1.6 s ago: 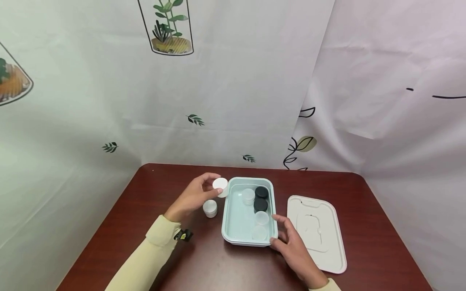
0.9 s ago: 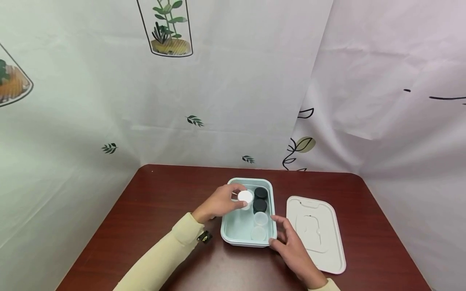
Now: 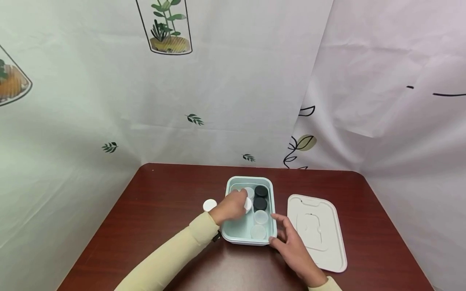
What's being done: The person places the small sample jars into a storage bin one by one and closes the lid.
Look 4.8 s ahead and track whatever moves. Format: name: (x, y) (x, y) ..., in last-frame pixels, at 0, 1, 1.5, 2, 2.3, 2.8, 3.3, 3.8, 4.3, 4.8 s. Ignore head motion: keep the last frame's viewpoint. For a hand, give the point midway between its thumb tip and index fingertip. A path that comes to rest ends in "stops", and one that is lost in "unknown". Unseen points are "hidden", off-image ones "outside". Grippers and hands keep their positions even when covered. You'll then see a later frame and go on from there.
small white jar: (210, 207) (210, 207) (210, 207) (210, 207) (211, 208) (211, 209) (215, 194) (237, 204) (246, 210) (247, 215)
left hand: (241, 206) (243, 200) (219, 186) (206, 202) (207, 210) (208, 210) (211, 195) (234, 206) (242, 213) (243, 217)

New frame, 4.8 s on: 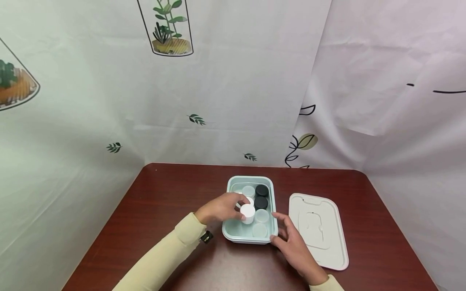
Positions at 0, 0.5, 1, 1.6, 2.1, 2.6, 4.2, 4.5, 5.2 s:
white plastic bin lid: (319, 230) (319, 230) (319, 230) (319, 230) (319, 230) (319, 230) (320, 229) (323, 231) (340, 222)
left hand: (244, 216) (243, 218) (243, 218) (243, 215) (249, 213) (282, 228) (295, 243) (296, 243) (306, 235)
right hand: (268, 227) (268, 227) (268, 227) (268, 227) (271, 227) (298, 229) (350, 249) (351, 252) (376, 241)

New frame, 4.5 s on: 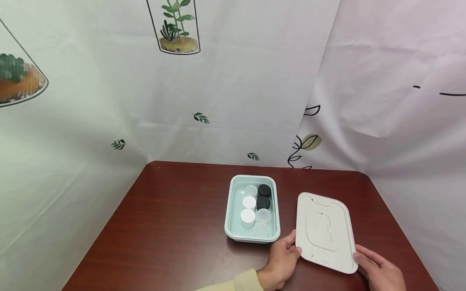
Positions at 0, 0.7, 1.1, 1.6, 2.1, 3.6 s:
white plastic bin lid: (325, 231) (343, 223) (316, 200) (287, 201) (266, 174) (252, 208)
left hand: (299, 243) (309, 235) (282, 217) (251, 221) (228, 192) (227, 199)
right hand: (353, 253) (380, 242) (348, 216) (319, 183) (297, 177) (268, 215)

